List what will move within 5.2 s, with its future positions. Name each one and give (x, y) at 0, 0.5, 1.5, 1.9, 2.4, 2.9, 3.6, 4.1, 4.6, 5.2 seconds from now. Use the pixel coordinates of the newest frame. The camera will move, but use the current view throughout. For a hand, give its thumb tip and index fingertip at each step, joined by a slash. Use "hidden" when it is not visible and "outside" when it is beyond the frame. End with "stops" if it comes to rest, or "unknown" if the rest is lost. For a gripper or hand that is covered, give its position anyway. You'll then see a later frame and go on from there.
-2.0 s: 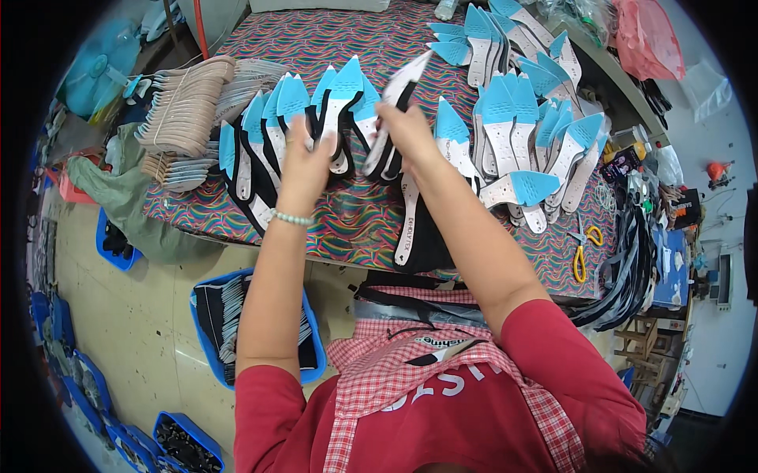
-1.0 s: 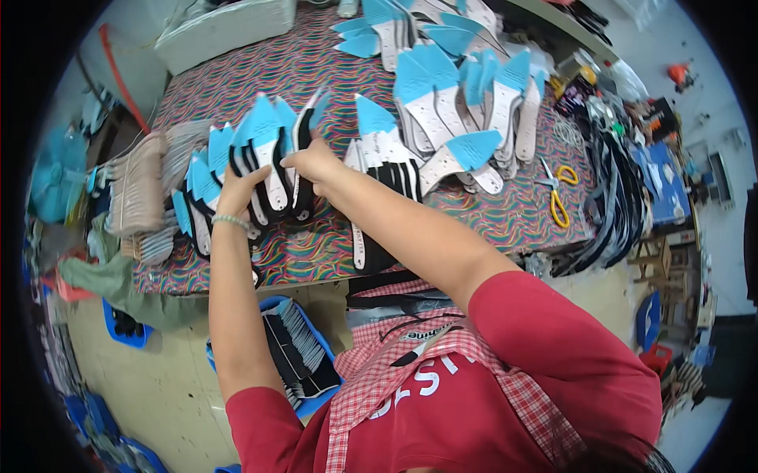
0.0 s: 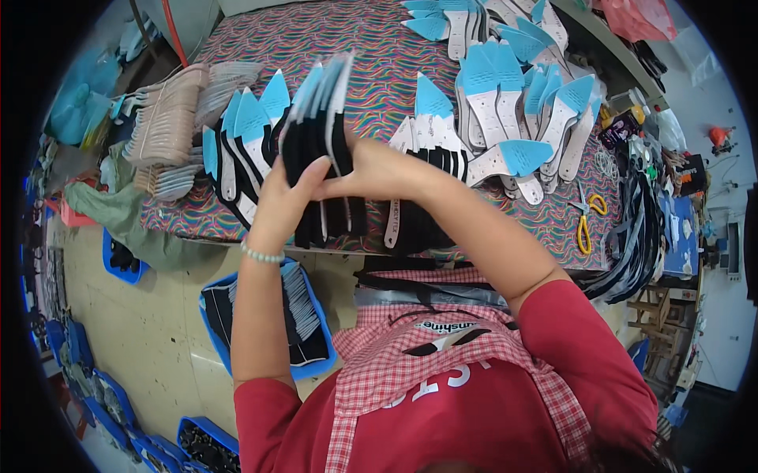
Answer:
bunch of black insoles with blue tips: (320, 148) (376, 194) (375, 176) stops
bunch of black insoles with blue tips: (245, 148) (245, 148) (274, 148) (270, 157) (249, 154) (236, 157) (206, 143) (240, 178) (256, 170) (309, 157)
left hand: (331, 165)/(314, 145) (380, 169)/(337, 156) (252, 155)/(251, 144) (265, 136)/(242, 136) (236, 152)/(246, 146) (226, 168)/(232, 154) (231, 173)/(185, 138) (268, 190)/(251, 166) (281, 196)/(238, 160) (317, 189)/(272, 150)
right hand: (322, 186)/(337, 130) (343, 120)/(340, 94) (262, 148)/(307, 115) (265, 182)/(296, 131) (276, 173)/(273, 152) (283, 159)/(288, 128) (258, 179)/(269, 132) (272, 226)/(252, 177) (284, 190)/(279, 188) (410, 155)/(402, 137)

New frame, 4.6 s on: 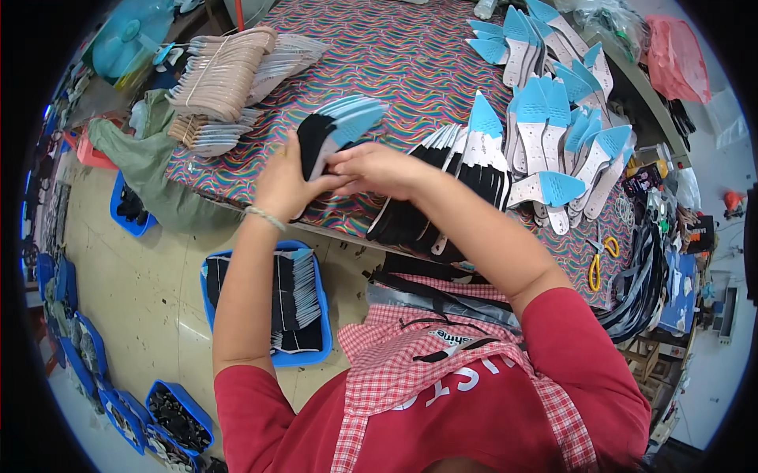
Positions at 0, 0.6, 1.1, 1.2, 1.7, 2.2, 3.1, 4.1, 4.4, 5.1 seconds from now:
bunch of black insoles with blue tips: (422, 177) (422, 177) (422, 177) (422, 177) (424, 180) (416, 144) (382, 126) (311, 99) (309, 106) (313, 92)
bunch of black insoles with blue tips: (322, 142) (369, 143) (386, 156) (387, 153) (383, 158) (362, 140) (331, 124) (289, 101) (288, 103) (294, 85)
left hand: (328, 176)/(292, 131) (367, 178)/(333, 128) (401, 184)/(353, 137) (405, 183)/(362, 140) (384, 172)/(350, 147) (376, 167)/(326, 113) (342, 146)/(319, 114) (290, 109)/(271, 88) (278, 125)/(269, 78) (301, 99)/(289, 66)
right hand: (337, 170)/(329, 168) (470, 166)/(463, 148) (443, 204)/(443, 185) (446, 210)/(457, 185) (422, 200)/(428, 184) (401, 167)/(436, 130) (368, 186)/(383, 142) (302, 121)/(306, 117) (290, 131)/(308, 119) (451, 236)/(453, 199)

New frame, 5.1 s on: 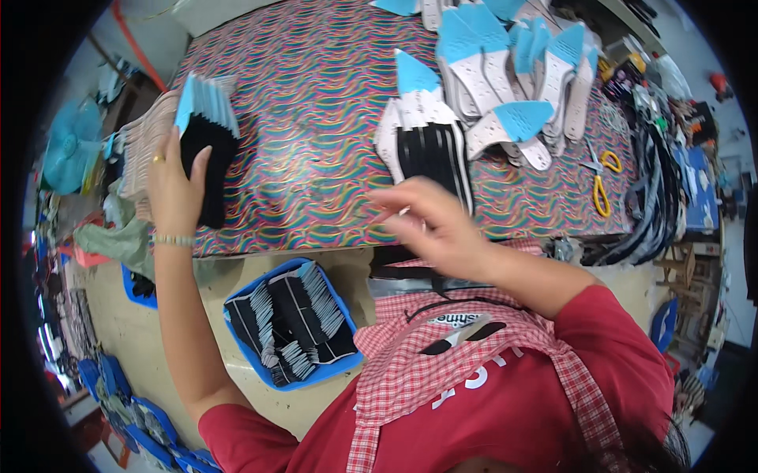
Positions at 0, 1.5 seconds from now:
stack of black and white insoles with blue tips: (426, 142) (247, 160)
left hand: (208, 156)/(184, 134) (229, 165)/(222, 176)
right hand: (393, 225)/(380, 184) (537, 205)/(530, 194)

